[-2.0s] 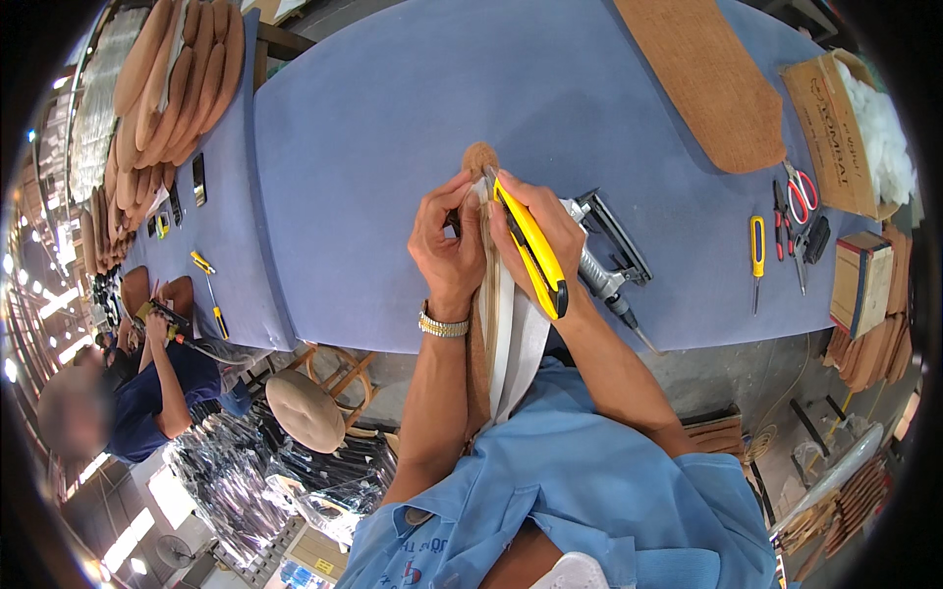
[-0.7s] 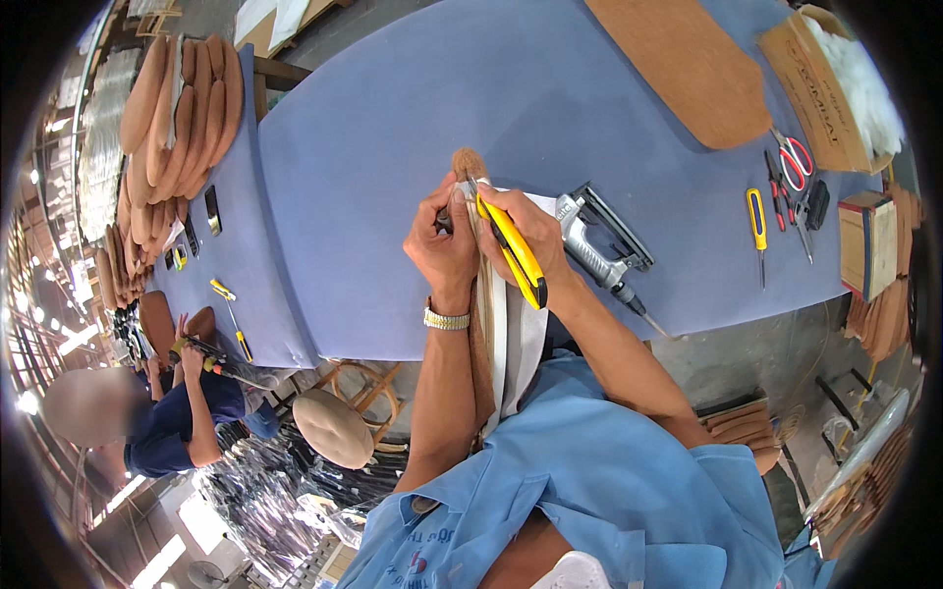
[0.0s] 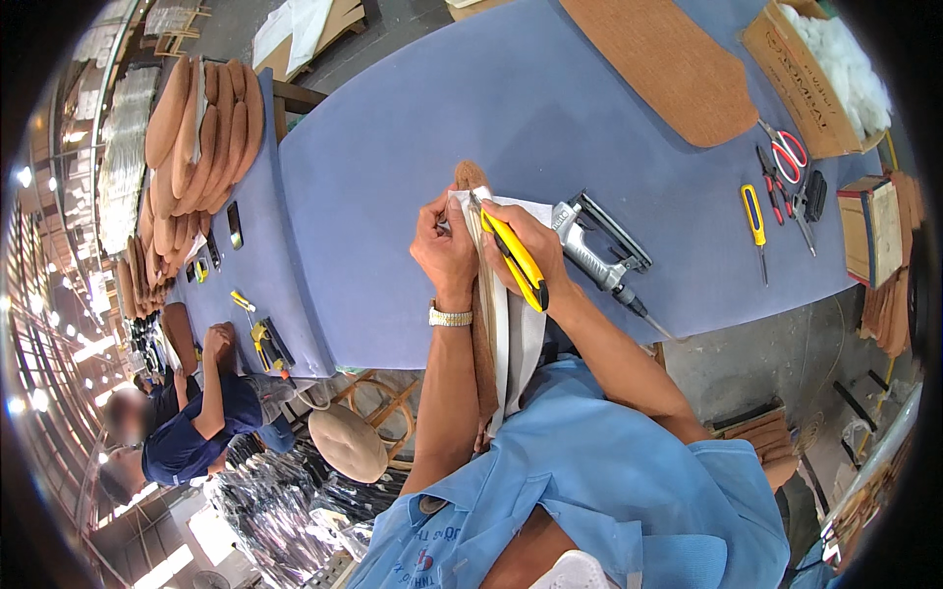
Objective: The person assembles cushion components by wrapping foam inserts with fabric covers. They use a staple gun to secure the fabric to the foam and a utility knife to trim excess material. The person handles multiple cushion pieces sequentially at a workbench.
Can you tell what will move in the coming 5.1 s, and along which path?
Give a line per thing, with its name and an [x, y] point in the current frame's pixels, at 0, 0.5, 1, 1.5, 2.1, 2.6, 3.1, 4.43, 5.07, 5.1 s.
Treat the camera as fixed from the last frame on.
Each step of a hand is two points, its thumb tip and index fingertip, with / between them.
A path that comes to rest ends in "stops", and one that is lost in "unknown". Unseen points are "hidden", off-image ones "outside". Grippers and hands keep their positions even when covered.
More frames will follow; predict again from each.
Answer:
yellow utility knife: [514, 258] [537, 249] [639, 213] [605, 211] [518, 230] [516, 230] [513, 231] [515, 258] [612, 184] [616, 183]
left hand: [451, 199]/[448, 196] [460, 204]/[453, 190] [453, 203]/[450, 190] [466, 197]/[461, 185] [457, 196]/[451, 191] [462, 198]/[457, 188] [457, 192]/[451, 190] [466, 191]/[463, 186] [480, 199]/[475, 189] [481, 199]/[476, 189]
right hand: [485, 234]/[487, 204] [506, 223]/[514, 193] [651, 199]/[640, 171] [570, 197]/[577, 162] [483, 219]/[486, 182] [485, 219]/[486, 182] [486, 217]/[484, 182] [491, 235]/[488, 205] [598, 202]/[616, 188] [609, 204]/[628, 189]

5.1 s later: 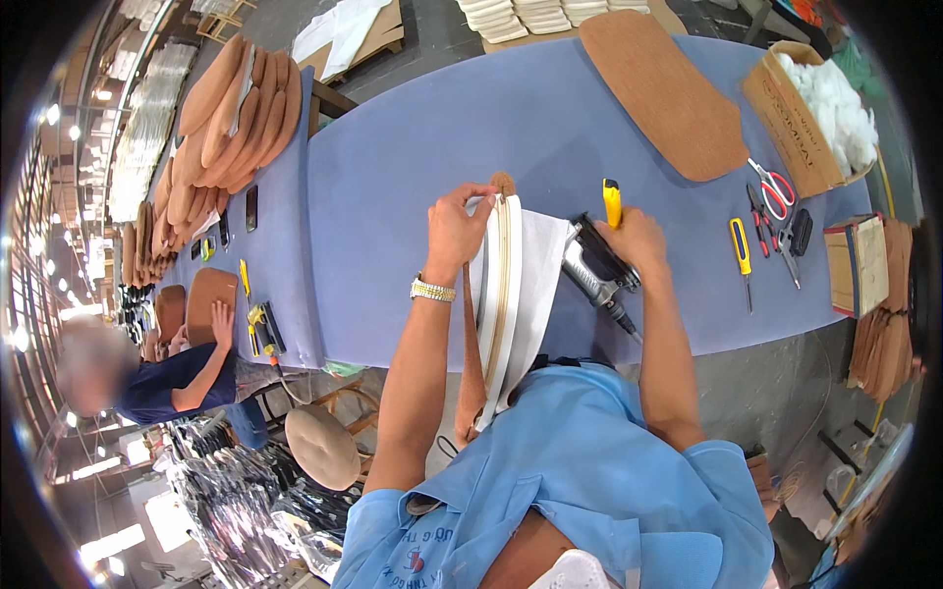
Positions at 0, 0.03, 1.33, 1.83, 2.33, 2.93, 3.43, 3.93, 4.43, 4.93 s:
brown cushion with white lining: [501, 302] [502, 302] [513, 299] [510, 297] [501, 301] [496, 302] [491, 303] [505, 296] [529, 303] [553, 272]
yellow utility knife: [611, 205] [615, 204] [641, 203] [638, 200] [574, 210] [539, 232] [537, 243] [646, 211] [664, 224] [664, 224]
left hand: [493, 198]/[490, 190] [494, 198]/[491, 190] [508, 195]/[509, 184] [508, 194]/[504, 184] [498, 194]/[494, 188] [492, 194]/[488, 189] [488, 194]/[486, 191] [488, 201]/[486, 198] [414, 388]/[414, 388] [470, 372]/[471, 375]
right hand: [597, 219]/[615, 209] [607, 222]/[626, 212] [555, 176]/[555, 172] [629, 209]/[644, 207] [548, 189]/[544, 177] [516, 216]/[527, 198] [511, 227]/[519, 210] [629, 230]/[650, 218] [540, 226]/[544, 172] [539, 218]/[543, 168]

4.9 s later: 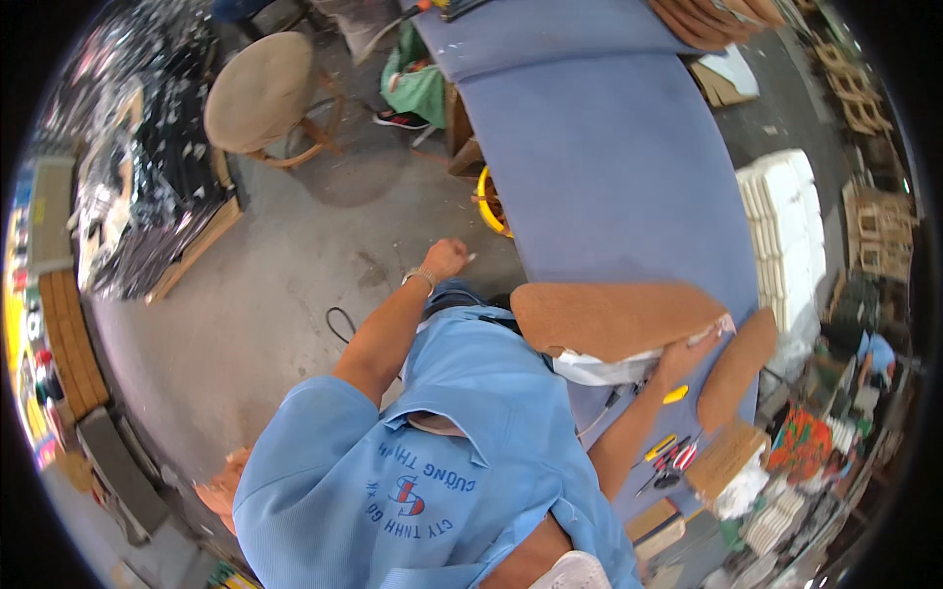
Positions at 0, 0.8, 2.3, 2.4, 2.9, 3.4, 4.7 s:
brown cushion with white lining: [619, 324] [633, 274] [614, 246] stops
silver pneumatic staple gun: [642, 370] [642, 370] [642, 370] [642, 370] [642, 370] [638, 349] [629, 338]
gray metal air blow gun: [655, 475] [655, 475] [651, 469] [651, 453] [620, 382] [632, 309] [617, 314]
small black case: [666, 480] [666, 480] [646, 476] [637, 465] [596, 459] stops
left hand: [469, 257]/[460, 257] [536, 295]/[557, 251] [646, 414]/[658, 402] [644, 418]/[665, 406] [594, 374]/[603, 361] [618, 307]/[604, 299] [601, 308]/[597, 305]
right hand: [689, 325]/[719, 323] [597, 286]/[643, 289] [627, 458]/[626, 462] [624, 442]/[627, 444] [605, 380]/[601, 373] [593, 391]/[604, 389] [620, 419]/[620, 418]

